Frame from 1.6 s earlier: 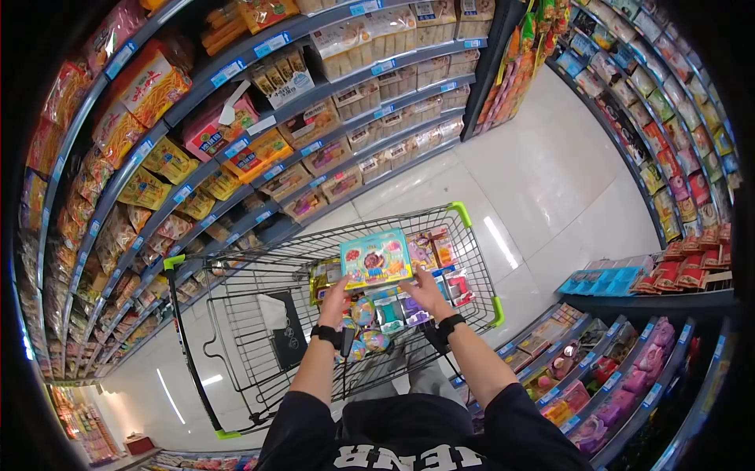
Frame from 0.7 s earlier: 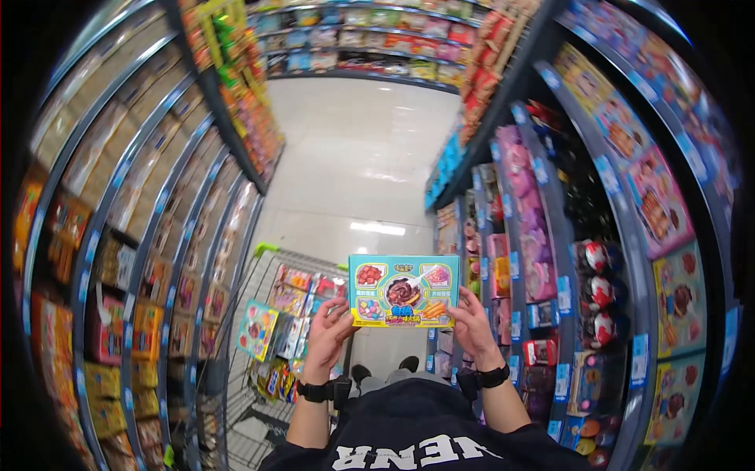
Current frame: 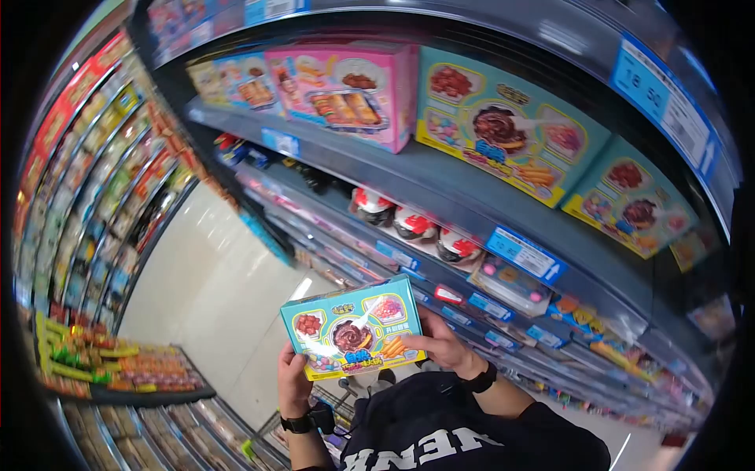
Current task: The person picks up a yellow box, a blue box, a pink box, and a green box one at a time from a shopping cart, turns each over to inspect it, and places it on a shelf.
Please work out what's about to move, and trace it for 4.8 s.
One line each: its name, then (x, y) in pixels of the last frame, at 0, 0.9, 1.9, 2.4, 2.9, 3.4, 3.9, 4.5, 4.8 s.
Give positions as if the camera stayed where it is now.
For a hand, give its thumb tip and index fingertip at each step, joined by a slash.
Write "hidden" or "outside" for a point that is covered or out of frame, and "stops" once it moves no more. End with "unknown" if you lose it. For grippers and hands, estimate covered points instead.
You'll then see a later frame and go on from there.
teal and yellow chocolate candy box: (354, 331) (454, 336) (477, 360) (453, 351) (434, 350) (399, 324) (401, 332) (381, 341) (370, 348)
left hand: (303, 354)/(307, 333) (391, 340)/(390, 308) (451, 404)/(465, 356) (406, 380)/(423, 342) (381, 389)/(390, 379) (366, 363)/(373, 337) (360, 356)/(377, 342) (342, 318)/(359, 313) (347, 326)/(370, 323)
right hand: (404, 341)/(393, 314) (492, 360)/(495, 331) (515, 414)/(525, 363) (485, 390)/(495, 358) (445, 396)/(471, 367) (419, 384)/(461, 367) (411, 392)/(431, 367) (389, 418)/(404, 382) (357, 431)/(369, 388)

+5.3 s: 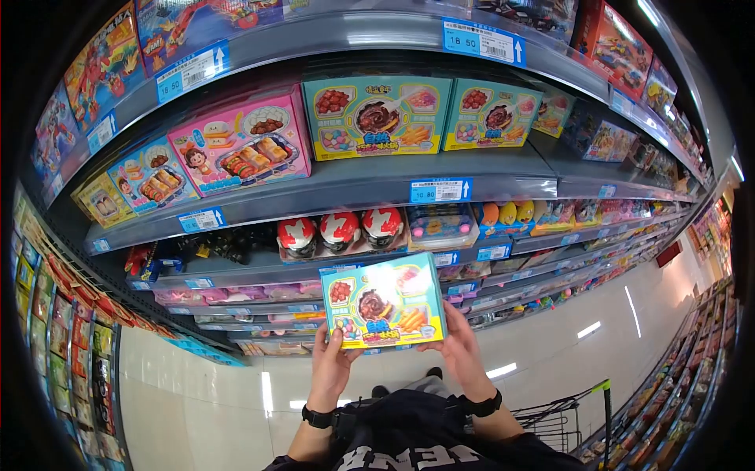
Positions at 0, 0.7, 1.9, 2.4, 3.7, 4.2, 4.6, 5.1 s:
teal and yellow chocolate candy box: (382, 303) (404, 313) (391, 338) (394, 335) (403, 179) (395, 127) (386, 123) (377, 123)
left hand: (336, 332)/(338, 320) (398, 400)/(376, 338) (335, 358)/(324, 322) (324, 343)/(326, 320) (323, 243)/(297, 207) (332, 192)/(307, 151) (344, 193)/(318, 152) (346, 197)/(324, 156)
right hand: (442, 339)/(440, 302) (427, 332)/(416, 320) (453, 341)/(451, 307) (461, 328)/(451, 302) (471, 246)/(501, 198) (451, 192)/(483, 140) (430, 197)/(470, 144) (419, 202)/(459, 144)

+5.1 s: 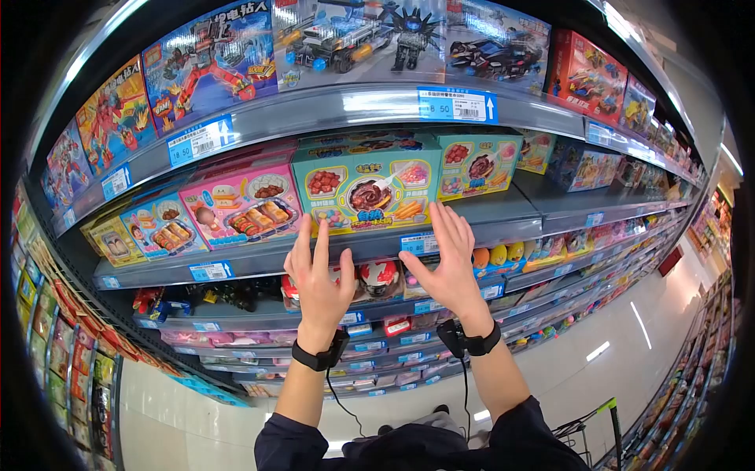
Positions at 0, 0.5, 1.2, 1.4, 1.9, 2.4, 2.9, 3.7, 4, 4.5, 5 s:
teal and yellow chocolate candy box: hidden hidden outside outside outside outside outside (578, 397) (586, 331) (588, 293) (560, 286)
left hand: (344, 255)/(325, 221) (457, 315)/(462, 293) (541, 428)/(541, 425) (532, 444)/(533, 446) outside outside outside (565, 376)/(569, 373) (569, 315)/(571, 311) (566, 286)/(559, 274) (537, 298)/(516, 285)
right hand: (405, 257)/(437, 204) (493, 309)/(507, 273) (588, 399)/(595, 395) (573, 438)/(577, 440) outside outside outside (581, 427)/(591, 430) (602, 355)/(613, 355) (607, 313)/(608, 299) (590, 304)/(580, 283)

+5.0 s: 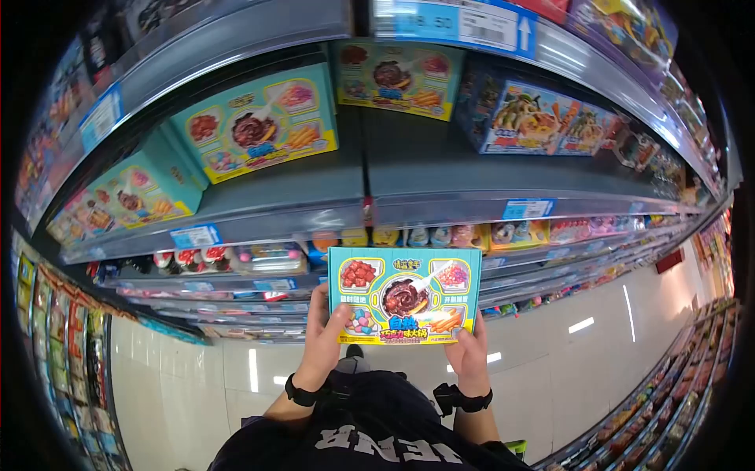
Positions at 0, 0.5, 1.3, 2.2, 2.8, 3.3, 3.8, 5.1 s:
teal and yellow chocolate candy box: (403, 296) (392, 304) (343, 309) (273, 330) (314, 312) (279, 326) (278, 316) (292, 348)
left hand: (343, 307)/(334, 280) (328, 326)/(323, 293) (284, 355)/(241, 317) (221, 367)/(251, 329) (308, 376)/(294, 373) (308, 376)/(284, 347) (275, 354)/(274, 328) (311, 386)/(287, 356)
right hand: (455, 334)/(459, 294) (439, 336)/(448, 298) (380, 361)/(389, 322) (314, 370)/(322, 334) (354, 362)/(369, 316) (324, 363)/(334, 328) (333, 347)/(348, 301) (324, 336)/(308, 327)

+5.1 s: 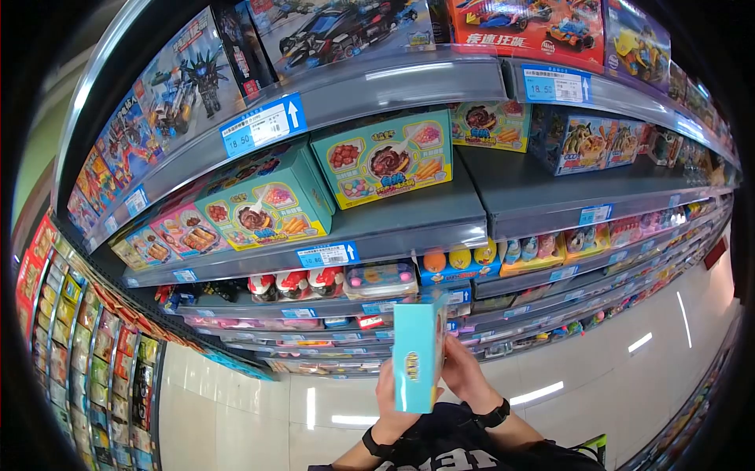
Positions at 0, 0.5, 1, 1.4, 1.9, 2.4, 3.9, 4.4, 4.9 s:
teal and yellow chocolate candy box: (419, 354) (409, 344) (406, 331) (423, 344) (421, 348) (416, 349) (388, 184) stops
left hand: (438, 389)/(412, 364) (390, 392)/(340, 362) (362, 355)/(350, 339) (357, 360)/(351, 340) (349, 357)/(357, 330) (348, 354)/(360, 337) (358, 261)/(310, 222) (362, 266)/(317, 232) (529, 313)/(530, 285)
right hand: (451, 339)/(433, 335) (455, 345)/(455, 324) (461, 343)/(466, 309) (480, 348)/(480, 307) (488, 332)/(479, 307) (480, 336)/(471, 317) (465, 193)/(472, 167) (466, 200)/(473, 173) (544, 310)/(552, 292)

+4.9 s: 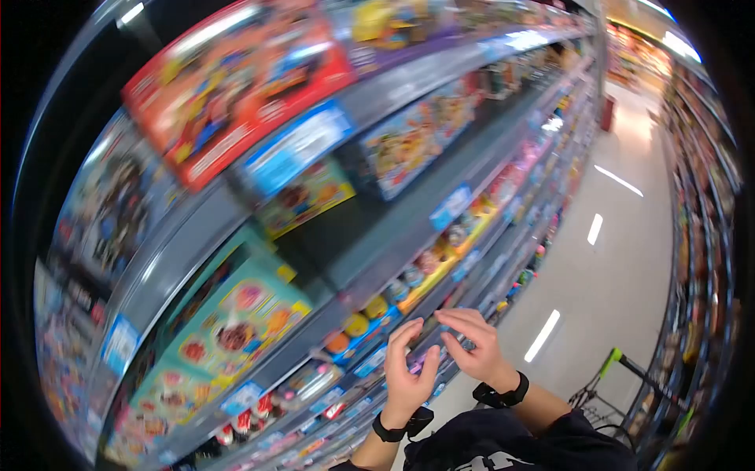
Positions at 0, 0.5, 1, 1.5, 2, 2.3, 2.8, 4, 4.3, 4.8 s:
teal and yellow chocolate candy box: hidden outside outside outside outside outside outside (508, 320) (472, 303) (463, 296)
left hand: (434, 347)/(416, 325) (558, 354)/(563, 334) (557, 440)/(569, 431) outside outside outside outside (464, 338)/(461, 312) (437, 334)/(415, 312) (444, 338)/(415, 330)
right hand: (448, 335)/(443, 317) (554, 356)/(559, 340) (546, 463)/(553, 460) outside outside outside outside (557, 337)/(563, 309) (527, 305)/(517, 265) (507, 281)/(483, 267)

